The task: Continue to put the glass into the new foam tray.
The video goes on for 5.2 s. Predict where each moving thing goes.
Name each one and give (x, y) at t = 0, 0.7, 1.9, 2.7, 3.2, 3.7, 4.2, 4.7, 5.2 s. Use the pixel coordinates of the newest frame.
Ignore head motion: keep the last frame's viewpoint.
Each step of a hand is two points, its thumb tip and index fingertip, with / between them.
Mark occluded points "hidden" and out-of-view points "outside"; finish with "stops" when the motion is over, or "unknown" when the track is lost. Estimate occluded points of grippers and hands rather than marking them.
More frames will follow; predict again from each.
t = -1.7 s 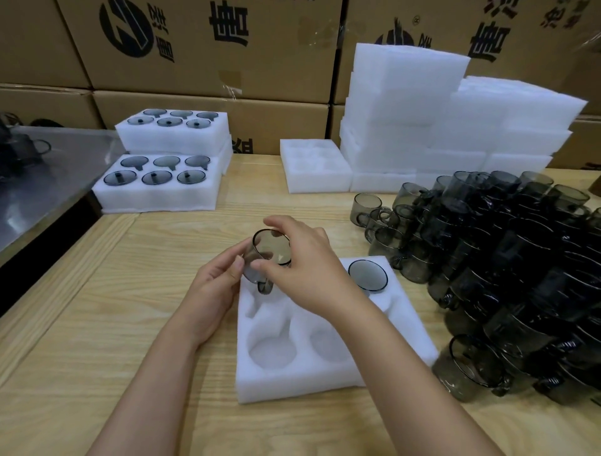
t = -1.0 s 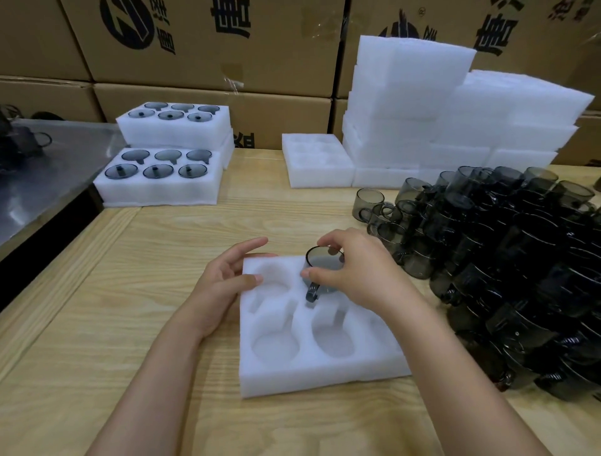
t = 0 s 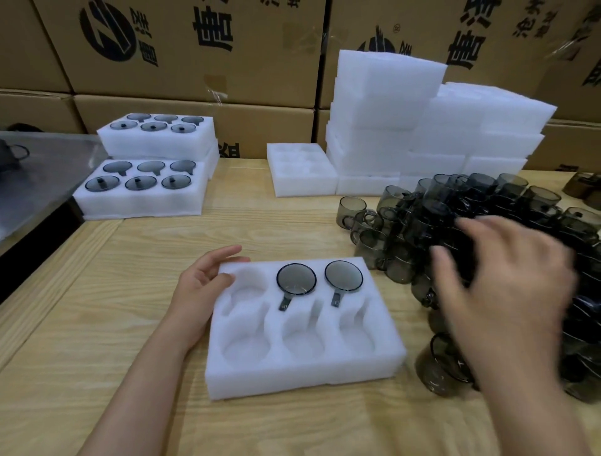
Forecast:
small brownish glass cup: hidden (495, 247) (248, 263) (245, 283) (243, 289) (251, 298) stops
grey glass mug: hidden hidden hidden hidden hidden hidden (534, 274) (341, 266) (312, 292)
left hand: (233, 279)/(242, 251) (235, 277)/(241, 249) (245, 281)/(245, 250) (243, 268)/(251, 243) (242, 291)/(251, 258) (238, 293)/(249, 248) (238, 291)/(248, 248) (235, 278)/(243, 249) (318, 325)/(316, 262)
right hand: (440, 245)/(468, 218) (469, 251)/(501, 259) (265, 278)/(268, 255) (248, 280)/(257, 244) (239, 295)/(254, 259) (283, 283)/(286, 270) (496, 272)/(526, 266) (318, 283)/(337, 243) (302, 317)/(310, 257)

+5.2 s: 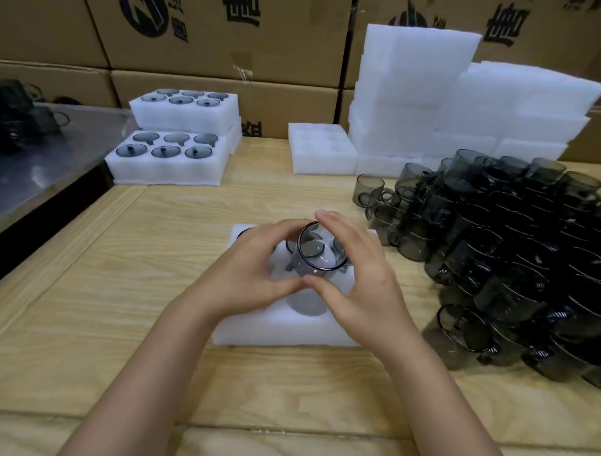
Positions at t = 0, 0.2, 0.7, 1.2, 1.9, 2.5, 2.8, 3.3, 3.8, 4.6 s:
grey glass mug: (318, 250) (317, 249) (362, 265) (368, 282) (367, 285) (369, 287) stops
grey glass mug: hidden hidden hidden hidden hidden hidden hidden (493, 255) (447, 232) (300, 251)
left hand: (321, 280)/(323, 219) (312, 279)/(313, 229) (313, 285)/(314, 243) (302, 281)/(311, 249) (303, 276)/(312, 250) (296, 253)/(304, 244) (241, 219)/(247, 205) (244, 246)/(255, 217) (248, 239)/(254, 216) (308, 278)/(313, 231)
right hand: (307, 274)/(317, 212) (302, 273)/(321, 211) (337, 278)/(342, 229) (356, 301)/(342, 255) (343, 265)/(347, 243) (323, 261)/(328, 229) (319, 261)/(328, 225) (451, 251)/(484, 253) (422, 232)/(433, 230) (293, 268)/(300, 257)

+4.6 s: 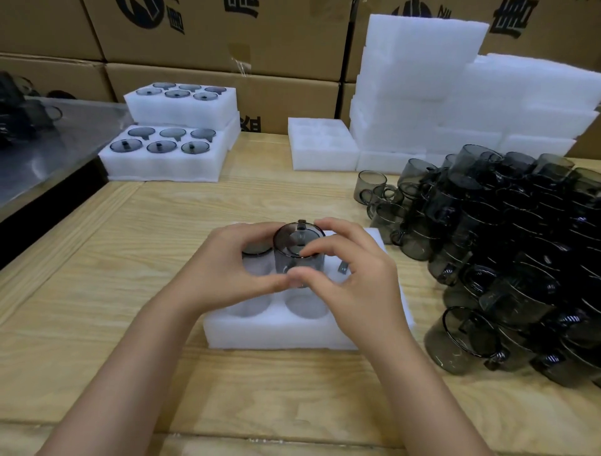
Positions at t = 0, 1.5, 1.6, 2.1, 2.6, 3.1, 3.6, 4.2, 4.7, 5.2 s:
grey glass mug: (299, 250) (306, 298) stops
grey glass mug: (515, 296) (515, 296) (515, 296) (515, 296) (515, 293) (516, 289) (300, 210) (267, 233) (270, 231) (255, 273)
left hand: (308, 279)/(312, 229) (258, 239)/(271, 232) (232, 226)/(245, 225) (242, 237)/(248, 215) (240, 243)/(249, 217) (240, 242)/(249, 217) (261, 246)/(250, 185) (274, 276)/(261, 221) (254, 237)/(267, 221) (245, 243)/(272, 256)
right hand: (291, 269)/(298, 257) (257, 238)/(274, 215) (256, 250)/(269, 224) (250, 260)/(263, 219) (466, 274)/(510, 266) (491, 279)/(497, 262) (290, 215)/(287, 193) (271, 254)/(278, 187) (265, 261)/(284, 209) (230, 295)/(245, 244)

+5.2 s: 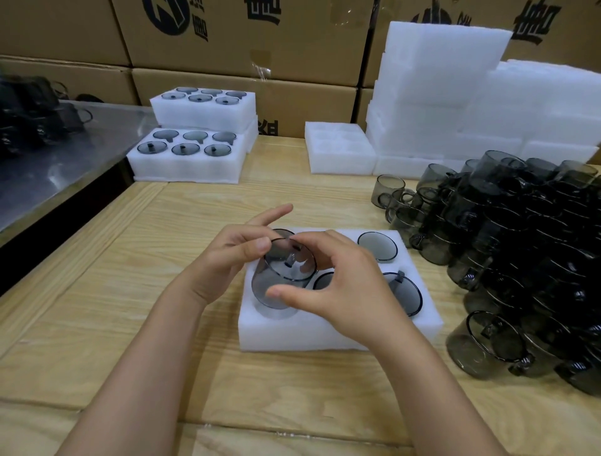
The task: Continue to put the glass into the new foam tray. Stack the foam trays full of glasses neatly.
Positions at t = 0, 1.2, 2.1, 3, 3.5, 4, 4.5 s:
white foam tray: (336, 289) (336, 291) (335, 290) (289, 217) (270, 187) (177, 122) (175, 127)
small smoky glass cup: (330, 245) (330, 245) (330, 245) (297, 182) (286, 156) (189, 104) (185, 111)
small brownish glass cup: (280, 239) (280, 239) (280, 239) (253, 169) (251, 139) (159, 95) (157, 103)
grey glass mug: (399, 293) (399, 293) (399, 293) (345, 229) (315, 189) (210, 117) (206, 126)
grey glass mug: (329, 287) (329, 287) (329, 287) (294, 222) (270, 176) (172, 111) (171, 121)
grey glass mug: (283, 273) (276, 295) (277, 293) (241, 213) (225, 161) (135, 105) (136, 114)
left hand: (281, 243)/(301, 256) (270, 268)/(277, 206) (284, 253)/(273, 221) (204, 210)/(223, 202) (255, 173)/(232, 170) (159, 98)/(146, 120) (146, 113)/(126, 157)
right hand: (263, 292)/(276, 244) (208, 216)/(232, 197) (372, 256)/(390, 255) (345, 238)/(365, 215) (329, 232)/(353, 207) (298, 254)/(313, 213) (296, 257)/(308, 218)

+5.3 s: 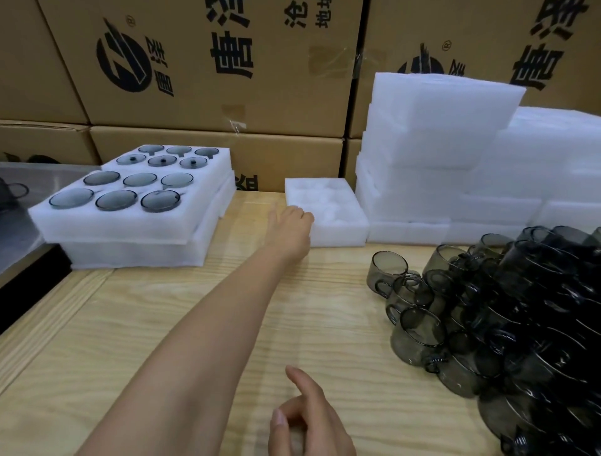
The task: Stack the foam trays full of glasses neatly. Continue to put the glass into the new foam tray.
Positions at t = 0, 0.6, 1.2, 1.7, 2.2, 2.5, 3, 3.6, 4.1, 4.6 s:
white foam tray: (326, 211) (230, 331) (261, 407) (292, 453) outside outside outside outside outside outside
small smoky glass cup: (417, 337) (417, 337) (417, 337) (417, 337) (417, 337) (411, 333) (352, 323) (208, 369) (223, 386) (225, 398)
left hand: (305, 229)/(310, 213) (319, 363)/(305, 369) (77, 360)/(74, 345) (199, 362)/(204, 328) (211, 385)/(215, 336) (200, 392)/(216, 336) (198, 362)/(211, 335) (187, 373)/(217, 323) (215, 405)/(217, 340) (199, 389)/(222, 351)
right hand: (264, 422)/(271, 371) (341, 392)/(331, 360) (343, 399)/outside (391, 374)/(405, 428) (401, 369)/(390, 390) (405, 331)/(415, 321) (372, 331)/(353, 317) (228, 357)/(209, 361) (202, 387)/(204, 342) (218, 397)/(212, 362)

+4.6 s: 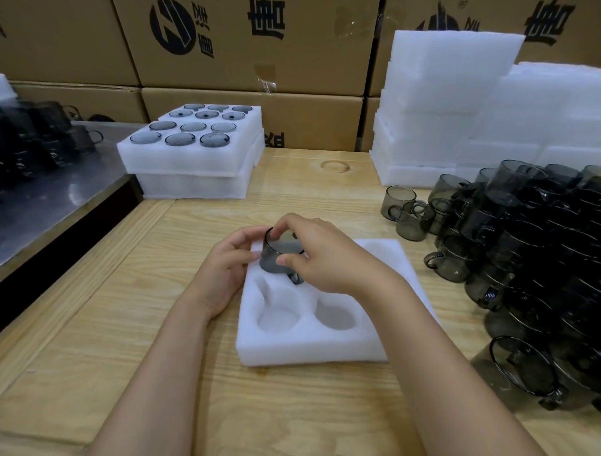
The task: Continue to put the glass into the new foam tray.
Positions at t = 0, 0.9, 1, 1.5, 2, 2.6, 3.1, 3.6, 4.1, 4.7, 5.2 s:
small smoky glass cup: (491, 214) (491, 214) (491, 214) (494, 213) (489, 214) (350, 230) (337, 249) (335, 253) (335, 255) stops
left hand: (260, 257)/(274, 235) (272, 255)/(269, 216) (274, 248)/(269, 216) (275, 247)/(274, 220) (275, 247)/(275, 220) (275, 260)/(282, 226) stops
right hand: (278, 252)/(271, 233) (263, 248)/(283, 219) (326, 222)/(343, 211) (470, 231)/(497, 221) (475, 220)/(479, 225) (339, 227)/(352, 240) (333, 245)/(347, 256) (315, 244)/(331, 238) (286, 241)/(302, 226) (428, 209)/(451, 199) (486, 190)/(507, 161)

